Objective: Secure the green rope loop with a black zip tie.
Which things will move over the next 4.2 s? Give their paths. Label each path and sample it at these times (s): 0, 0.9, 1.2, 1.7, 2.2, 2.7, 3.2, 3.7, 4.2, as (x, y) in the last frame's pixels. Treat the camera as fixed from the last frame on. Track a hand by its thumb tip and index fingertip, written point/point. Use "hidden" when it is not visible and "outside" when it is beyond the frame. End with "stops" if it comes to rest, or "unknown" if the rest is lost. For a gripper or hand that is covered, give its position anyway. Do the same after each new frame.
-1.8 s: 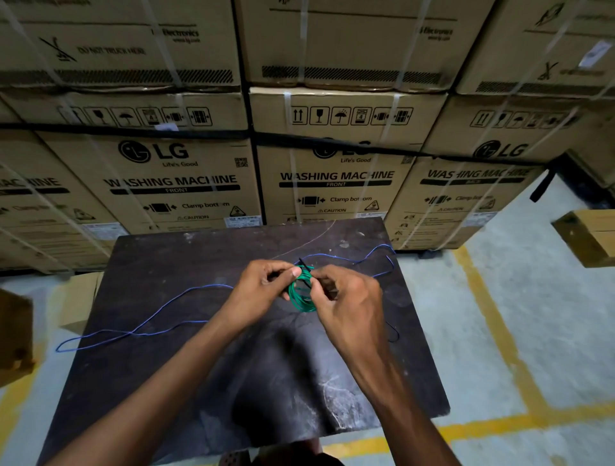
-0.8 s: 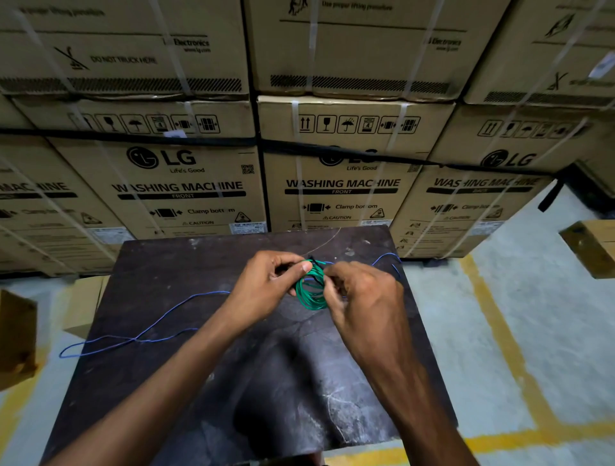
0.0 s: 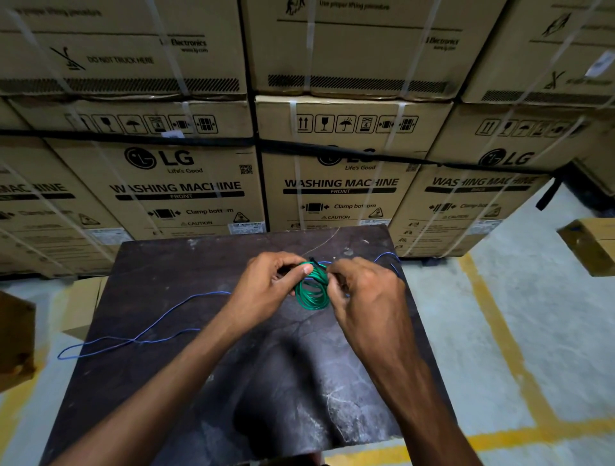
green rope coil: (312, 287) (312, 299) (315, 305) (315, 308) (316, 301) (321, 307) (322, 303) (332, 304) (377, 330)
black zip tie: (314, 264) (313, 271) (319, 281) (322, 282) (319, 281) (328, 271) (329, 261) (333, 262) (386, 300)
left hand: (308, 265)/(315, 271) (310, 277)/(313, 284) (314, 282)/(317, 288) (313, 285)/(322, 285) (310, 280)/(321, 275) (313, 284)/(321, 282) (314, 284)/(321, 278) (321, 287)/(326, 280) (359, 314)/(366, 307)
right hand: (334, 278)/(334, 284) (326, 273)/(321, 276) (318, 264)/(320, 277) (319, 268)/(325, 272) (316, 267)/(321, 273) (338, 248)/(338, 254) (325, 255)/(325, 270) (343, 256)/(331, 269) (381, 326)/(381, 326)

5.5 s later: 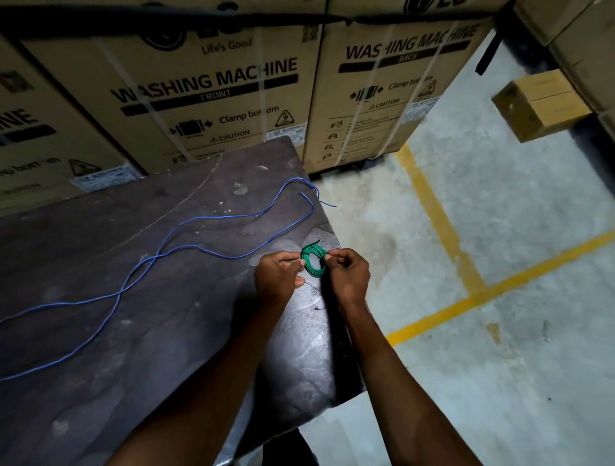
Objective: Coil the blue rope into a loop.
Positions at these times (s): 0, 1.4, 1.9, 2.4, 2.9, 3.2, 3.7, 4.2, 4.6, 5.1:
green rope coil: (313, 259) (261, 305) hidden hidden hidden hidden hidden hidden hidden hidden
black zip tie: (312, 244) (251, 292) hidden hidden hidden hidden hidden hidden hidden hidden
blue rope: (149, 262) (222, 179) (88, 143) (40, 118) outside outside outside outside outside outside
left hand: (299, 263)/(298, 258) (74, 220)/(79, 225) outside unknown
right hand: (330, 259)/(330, 256) (136, 194)/(170, 211) unknown

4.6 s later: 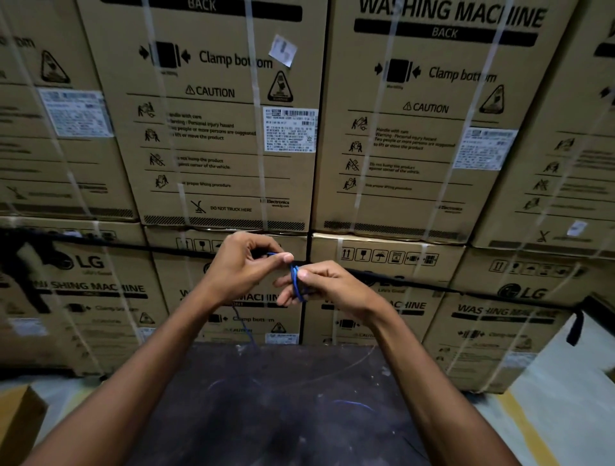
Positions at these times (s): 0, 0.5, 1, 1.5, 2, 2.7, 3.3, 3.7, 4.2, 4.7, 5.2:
blue rope: (296, 282) (293, 271) (301, 260) (280, 265) (279, 258) (288, 247) (289, 265) (303, 237) (295, 252) (291, 269) (295, 244)
left hand: (291, 257)/(289, 262) (283, 251)/(287, 259) (289, 293)/(300, 305) (272, 248)/(269, 258) (271, 249)/(277, 261) (273, 277)/(269, 277) (280, 229)/(280, 235) (293, 282)/(304, 298) (281, 255)/(277, 259) (279, 240)/(277, 244) (290, 275)/(299, 281)
right hand: (298, 272)/(283, 285) (288, 257)/(283, 267) (306, 247)/(295, 248) (283, 260)/(270, 270) (279, 245)/(267, 248) (288, 250)/(282, 261) (286, 257)/(273, 265) (306, 226)/(294, 226) (295, 251)/(288, 257) (290, 259)/(274, 267) (300, 231)/(283, 235)

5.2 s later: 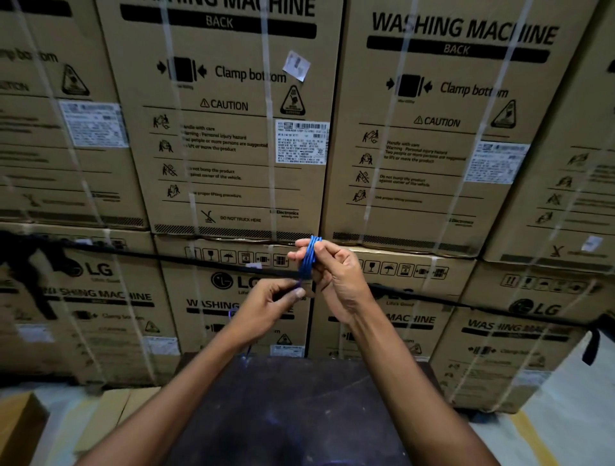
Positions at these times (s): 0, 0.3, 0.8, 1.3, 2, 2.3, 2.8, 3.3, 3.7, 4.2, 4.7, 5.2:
blue rope: (309, 258) (309, 258) (296, 287) (305, 303) (313, 293) (314, 290) (318, 287) (323, 281) (331, 285) (332, 289) (326, 295) (334, 300)
left hand: (303, 289)/(312, 295) (297, 300)/(302, 311) (283, 286)/(277, 285) (287, 282)/(290, 285) (286, 262)/(284, 270) (281, 256)/(284, 265) (274, 265)/(281, 264) (268, 285)/(278, 280) (276, 292)/(278, 276) (275, 291)/(283, 271) (288, 274)/(287, 279) (263, 261)/(269, 261)
right hand: (315, 244)/(298, 249) (312, 249)/(300, 253) (297, 287)/(298, 304) (302, 293)/(292, 308) (311, 282)/(297, 295) (312, 277)/(299, 290) (318, 273)/(303, 283) (325, 269)/(310, 277) (331, 275)/(318, 281) (332, 277)/(321, 286) (326, 281)/(315, 292) (332, 285)/(322, 295)

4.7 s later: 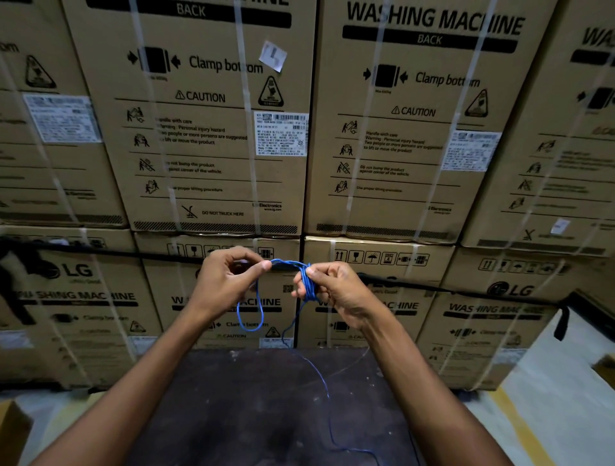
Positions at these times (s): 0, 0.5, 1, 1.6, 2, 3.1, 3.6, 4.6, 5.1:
blue rope: (307, 282) (314, 287) (315, 295) (319, 305) (327, 309) (312, 312) (312, 311) (316, 311) (312, 317)
left hand: (269, 263)/(268, 268) (243, 251)/(249, 251) (255, 260)/(257, 269) (233, 234)/(233, 249) (209, 244)/(217, 245) (272, 280)/(280, 294) (265, 277)/(275, 276) (211, 278)/(213, 295) (230, 308)/(227, 324)
right hand: (306, 269)/(296, 280) (313, 273)/(303, 283) (313, 280)/(304, 292) (317, 291)/(309, 305) (324, 296)/(317, 310) (311, 300)/(306, 316) (310, 300)/(303, 315) (310, 298)/(304, 311) (308, 306)/(300, 318)

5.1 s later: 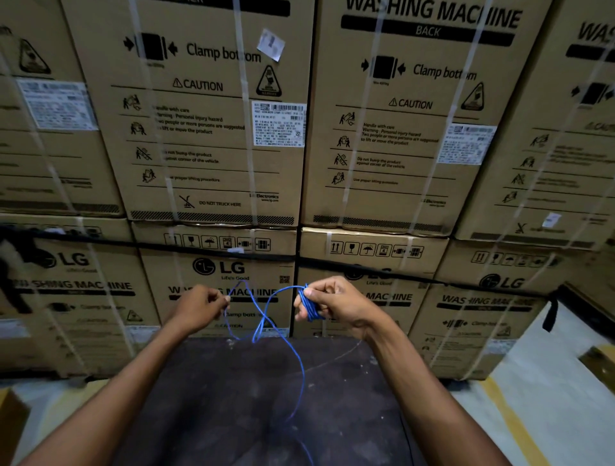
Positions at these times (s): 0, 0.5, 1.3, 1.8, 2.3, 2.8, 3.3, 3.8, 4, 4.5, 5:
blue rope: (307, 304) (307, 300) (315, 331) (275, 355) (273, 364) (277, 346) (279, 343) (287, 358) (285, 368) (298, 369) (304, 359)
left hand: (227, 295)/(225, 310) (256, 270)/(245, 269) (237, 224)/(210, 240) (218, 213)/(212, 248) (219, 307)/(216, 298) (247, 365)/(246, 370) (298, 399)/(299, 407) (216, 254)/(226, 269) (195, 199)/(210, 202) (202, 254)/(214, 259) (223, 296)/(228, 295)
right hand: (304, 291)/(297, 304) (306, 286)/(298, 302) (315, 322)/(315, 341) (269, 349)/(271, 365) (269, 354)/(262, 367) (272, 336)/(265, 347) (276, 332)/(269, 343) (284, 348)/(276, 362) (283, 358)/(278, 372) (294, 357)/(287, 370) (301, 346)/(294, 360)

